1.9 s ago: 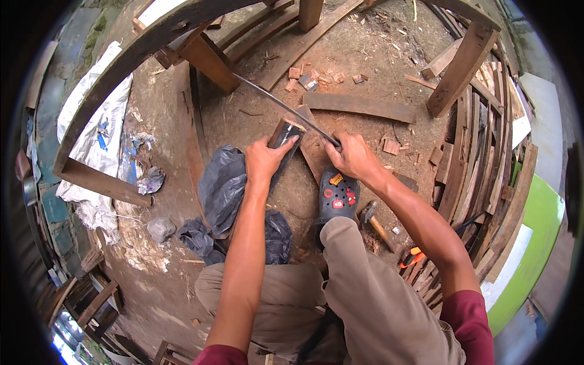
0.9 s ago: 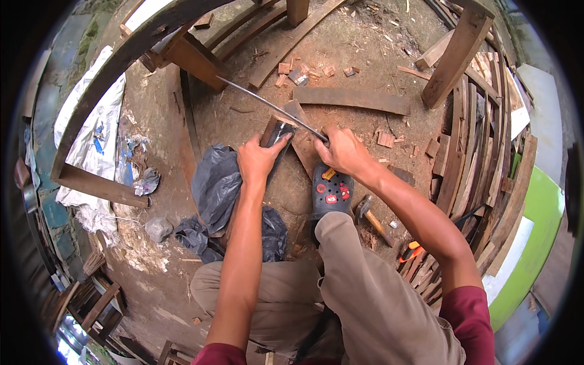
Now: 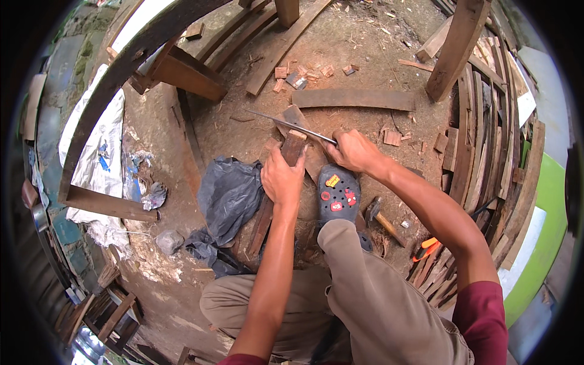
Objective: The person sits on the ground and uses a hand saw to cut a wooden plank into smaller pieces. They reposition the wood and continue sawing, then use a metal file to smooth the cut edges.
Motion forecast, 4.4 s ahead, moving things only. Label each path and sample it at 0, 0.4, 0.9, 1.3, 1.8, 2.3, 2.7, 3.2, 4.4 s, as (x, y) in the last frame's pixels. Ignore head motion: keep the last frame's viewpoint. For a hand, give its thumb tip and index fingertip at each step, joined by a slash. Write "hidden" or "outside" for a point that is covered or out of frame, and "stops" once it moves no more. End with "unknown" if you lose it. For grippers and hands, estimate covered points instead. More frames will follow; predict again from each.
long metal file: (294, 127) (274, 123) (276, 112) (290, 123) (308, 126) (319, 137) (309, 122) (302, 113) (297, 123)
right hand: (329, 148)/(340, 146) (325, 148)/(337, 146) (324, 145)/(337, 145) (327, 146)/(342, 147) (341, 154)/(354, 157) (354, 164)/(365, 166) (352, 160)/(358, 159) (347, 155)/(355, 151) (338, 150)/(349, 147)

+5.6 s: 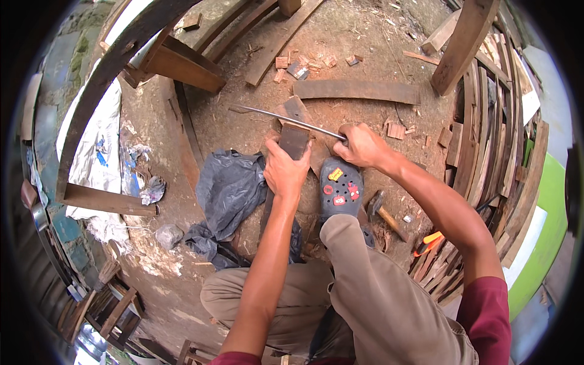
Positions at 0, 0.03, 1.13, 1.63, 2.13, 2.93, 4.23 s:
long metal file: (291, 120) (292, 119) (289, 114) (290, 112) (310, 119) (313, 118) (298, 122)
left hand: (309, 143)/(274, 140) (310, 144)/(275, 141) (313, 140)/(275, 138) (313, 141)/(274, 138) (313, 141)/(275, 139) (314, 142)/(275, 142) (293, 138)/(280, 149)
right hand: (338, 142)/(346, 138) (339, 143)/(346, 139) (338, 139)/(345, 135) (336, 137)/(346, 133) (356, 143)/(364, 139) (360, 146)/(367, 141) (340, 144)/(349, 139)

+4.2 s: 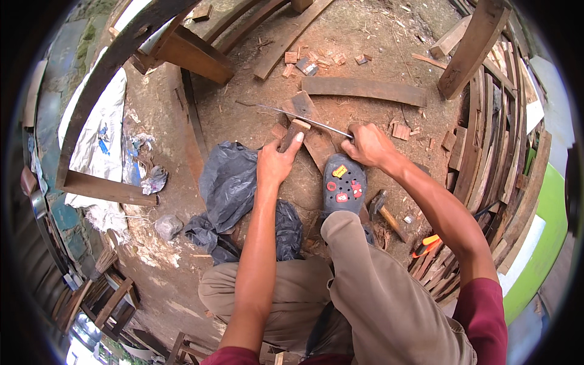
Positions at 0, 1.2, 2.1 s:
dark wooden plank: (290, 139) (291, 136) outside
long metal file: (306, 120) (343, 126) hidden
left hand: (300, 135)/(286, 145) (302, 136)/(288, 141) (289, 331)/(170, 359)
right hand: (346, 144)/(355, 139) (370, 152)/(376, 147) outside

